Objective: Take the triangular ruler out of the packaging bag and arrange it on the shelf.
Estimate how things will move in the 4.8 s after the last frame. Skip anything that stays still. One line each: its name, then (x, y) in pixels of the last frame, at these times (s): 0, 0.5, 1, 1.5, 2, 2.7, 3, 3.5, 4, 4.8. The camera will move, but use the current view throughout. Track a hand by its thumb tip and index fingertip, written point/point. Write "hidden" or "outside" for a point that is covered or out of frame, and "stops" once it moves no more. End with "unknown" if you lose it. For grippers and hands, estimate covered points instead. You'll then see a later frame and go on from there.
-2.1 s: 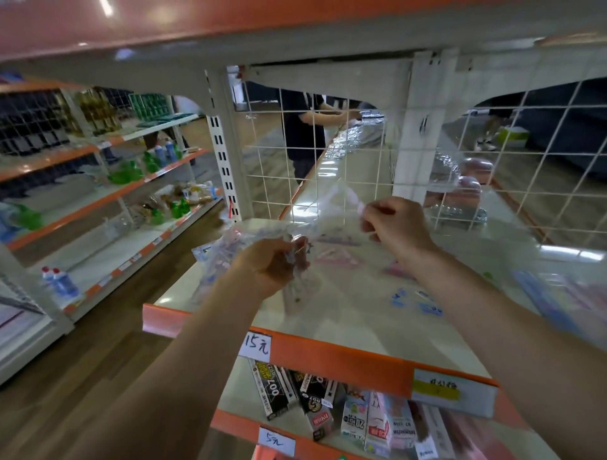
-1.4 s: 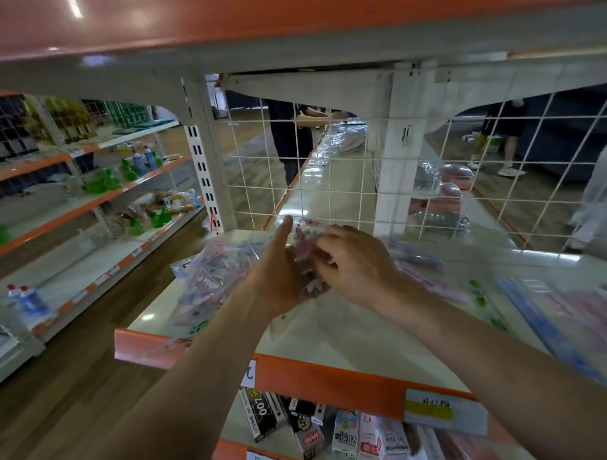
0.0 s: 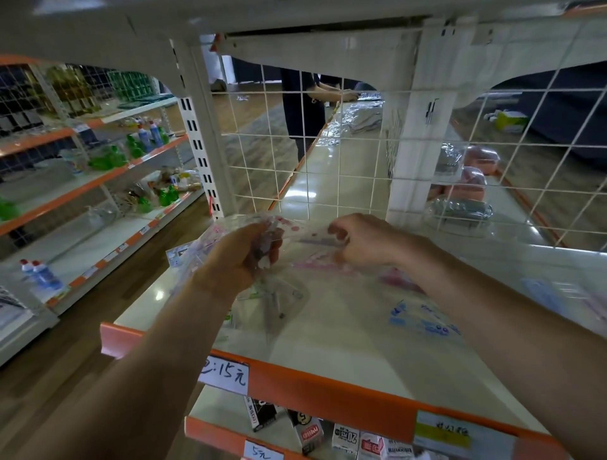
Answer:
pink patterned triangle ruler: (289, 232) (272, 233) (289, 232) (285, 221) (294, 223) (300, 217) (306, 223) (326, 241) (327, 251) (327, 251)
bunch of clear triangle rulers: (267, 248) (257, 251) (289, 256) (279, 244) (278, 231) (274, 236) (275, 239) (267, 235) (307, 243) (343, 244)
left hand: (273, 223)/(279, 225) (260, 226)/(269, 228) (296, 226)/(310, 228) (296, 234)/(296, 235) (291, 230)/(293, 226) (302, 229)/(301, 230) (297, 229)/(300, 233) (268, 216)/(275, 222) (317, 219)/(327, 224) (353, 226)/(361, 229)
right hand: (329, 257)/(324, 229) (322, 268)/(329, 267) (325, 213)/(329, 223) (306, 202)/(305, 234) (315, 249)/(310, 233) (332, 216)/(332, 222) (327, 226)/(326, 217) (355, 239)/(360, 249) (322, 212)/(321, 211) (415, 226)/(408, 209)

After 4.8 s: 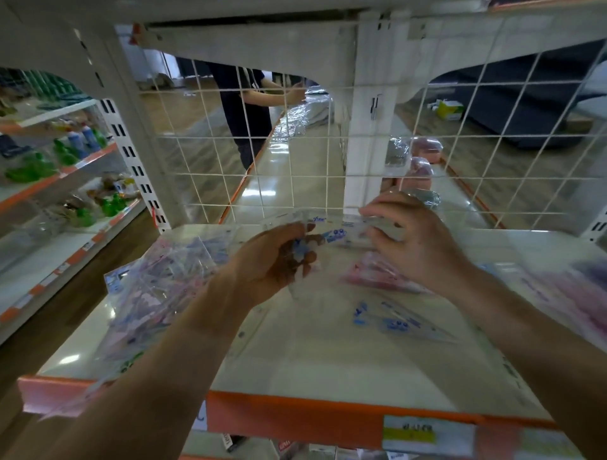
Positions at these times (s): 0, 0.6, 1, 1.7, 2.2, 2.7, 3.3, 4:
bunch of clear triangle rulers: (299, 248) (313, 260) (324, 264) hidden hidden hidden hidden hidden
long blue patterned triangle ruler: (332, 234) (382, 273) (389, 313) (384, 318) stops
long green patterned triangle ruler: hidden hidden hidden (367, 240) (354, 258) (323, 264) (280, 297) hidden
pile of bagged triangle rulers: (156, 294) (156, 294) (156, 294) (156, 294) (156, 294) (156, 294) (156, 294) (153, 317)
left hand: (307, 229)/(317, 231) (316, 237)/(330, 240) (328, 245)/(337, 241) (323, 244)/(344, 263) (327, 266)/(339, 257) (277, 277)/(274, 259) (224, 321)/(230, 286) (147, 271)/(159, 254)
right hand: (368, 224)/(360, 207) (415, 286)/(419, 273) (409, 320)/(411, 308) (395, 262)/(389, 266) (394, 278)/(392, 253) (348, 272)/(359, 276) (301, 296)/(296, 291) (177, 329)/(203, 316)

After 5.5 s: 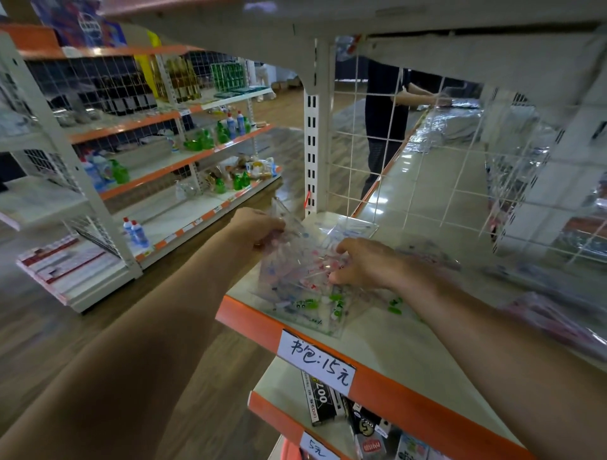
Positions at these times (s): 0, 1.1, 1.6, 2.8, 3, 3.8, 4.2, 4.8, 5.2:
pile of bagged triangle rulers: (302, 275) (330, 286) stops
bunch of purple and blue triangle rulers: hidden (333, 224) (384, 243) (372, 238) (373, 238) (377, 237) (382, 240) (377, 247) (361, 250)
purple patterned triangle ruler: hidden hidden (461, 256) (427, 248) (425, 249) (425, 251) (428, 252) (434, 254) (439, 256)
wide blue patterned triangle ruler: hidden hidden hidden hidden hidden hidden (427, 236) (451, 248) (430, 343)
left hand: (284, 228)/(281, 231) (330, 222)/(333, 225) (390, 252)/(399, 243) (381, 245)/(391, 238) (380, 245)/(392, 237) (384, 241)/(394, 236) (410, 248)/(420, 237) (416, 251)/(420, 247) (366, 253)/(370, 251)
right hand: (327, 274)/(334, 248) (390, 241)/(382, 237) (495, 266)/(488, 260) (458, 248)/(451, 245) (458, 245)/(450, 246) (462, 253)/(465, 260) (450, 228)/(442, 235) (485, 251)/(479, 249) (463, 340)/(465, 356)

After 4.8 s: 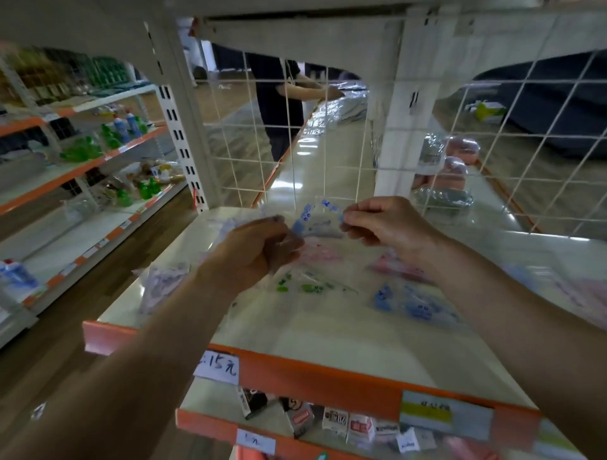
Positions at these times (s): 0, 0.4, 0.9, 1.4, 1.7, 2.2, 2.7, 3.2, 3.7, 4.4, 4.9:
long green patterned triangle ruler: (309, 284) (309, 284) (309, 284) (309, 284) (305, 282) (372, 237) (467, 270) (432, 356) stops
bunch of purple and blue triangle rulers: (251, 232) (237, 239) (245, 243) (245, 244) (245, 242) (256, 235) (328, 237) (338, 251) (343, 261) (247, 231) (265, 216)
wide blue patterned triangle ruler: (320, 220) (307, 311) (300, 330) (295, 324) stops
left hand: (290, 229)/(290, 225) (244, 241)/(245, 238) (254, 245)/(256, 241) (249, 245)/(252, 242) (252, 245)/(255, 240) (263, 233)/(265, 229) (334, 228)/(337, 228) (342, 245)/(347, 237) (345, 261)/(352, 252) (261, 235)/(268, 230) (270, 210)/(277, 204)
right hand: (346, 217)/(342, 216) (332, 301)/(335, 315) (306, 332)/(297, 321) (310, 287)/(322, 273) (324, 291)/(335, 285) (397, 241)/(393, 240) (501, 274)/(492, 270) (450, 324)/(433, 320) (388, 265)/(378, 264) (371, 211)/(365, 212) (334, 212)/(327, 207)

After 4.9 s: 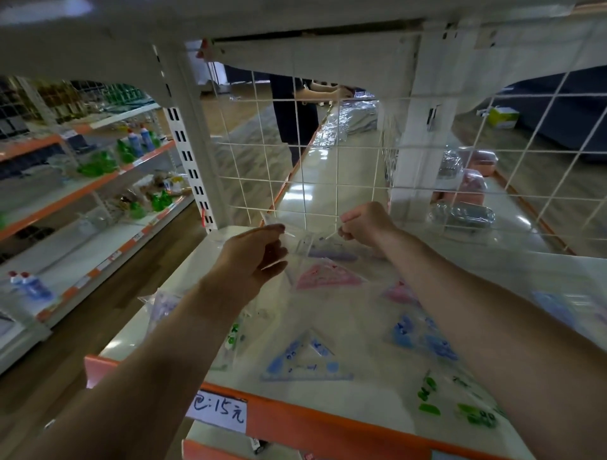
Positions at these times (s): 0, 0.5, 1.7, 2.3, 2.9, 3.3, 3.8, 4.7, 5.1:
bunch of purple and blue triangle rulers: (275, 242) (293, 237) hidden hidden hidden hidden hidden hidden hidden
bunch of purple triangle rulers: hidden hidden hidden (248, 252) (246, 248) (244, 242) (268, 247) (357, 252) (348, 249)
left hand: (280, 235)/(287, 229) (289, 237)/(293, 229) (224, 240)/(232, 230) (212, 241)/(219, 234) (245, 269)/(240, 256) (245, 270)/(235, 260) (273, 249)/(279, 240) (350, 256)/(372, 257) (349, 239)/(359, 236)
right hand: (346, 234)/(339, 230) (330, 215)/(326, 223) (293, 237)/(294, 234) (255, 266)/(263, 237) (266, 262)/(259, 251) (256, 226)/(249, 227) (290, 243)/(290, 244) (398, 249)/(394, 243) (470, 210)/(461, 204)

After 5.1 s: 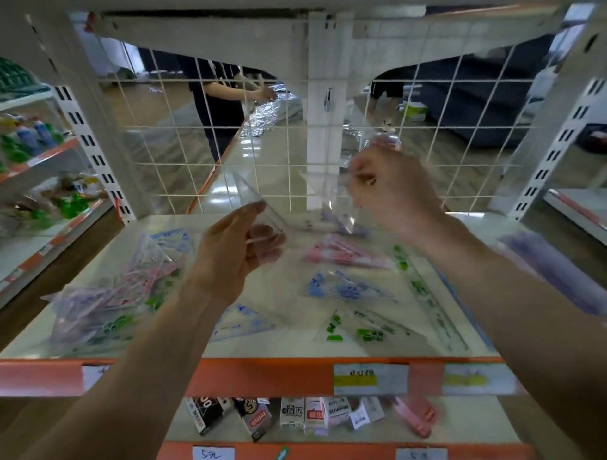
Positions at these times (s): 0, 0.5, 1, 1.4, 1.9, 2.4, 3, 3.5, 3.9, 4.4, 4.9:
pile of bagged triangle rulers: (119, 304) (119, 304) (119, 304) (119, 304) (119, 304) (119, 304) (119, 304) (119, 304) (119, 304) (119, 304) (105, 308)
bunch of purple triangle rulers: (261, 216) (282, 224) (276, 224) (253, 224) (305, 207) (298, 205) (279, 208) hidden hidden hidden hidden
long purple triangle ruler: (332, 194) (327, 203) (323, 211) (328, 223) (338, 225) stops
small green patterned triangle ruler: hidden hidden hidden hidden hidden hidden hidden hidden (149, 307) (150, 301) (137, 248)
left hand: (260, 206)/(270, 204) (289, 207)/(313, 211) (275, 207)/(288, 211) (260, 217)/(268, 218) (306, 194)/(320, 198) (298, 211)/(302, 203) (283, 200)/(285, 195) (225, 223)/(229, 216) (141, 255)/(150, 244) (123, 288)/(107, 270) (122, 266)/(128, 270)
right hand: (353, 172)/(348, 169) (292, 197)/(284, 207) (337, 210)/(338, 212) (359, 218)/(357, 216) (307, 159)/(307, 178) (353, 188)/(346, 179) (348, 214)/(354, 207) (294, 234)/(296, 222) (185, 294)/(192, 268) (137, 329)/(151, 316) (136, 225)/(140, 233)

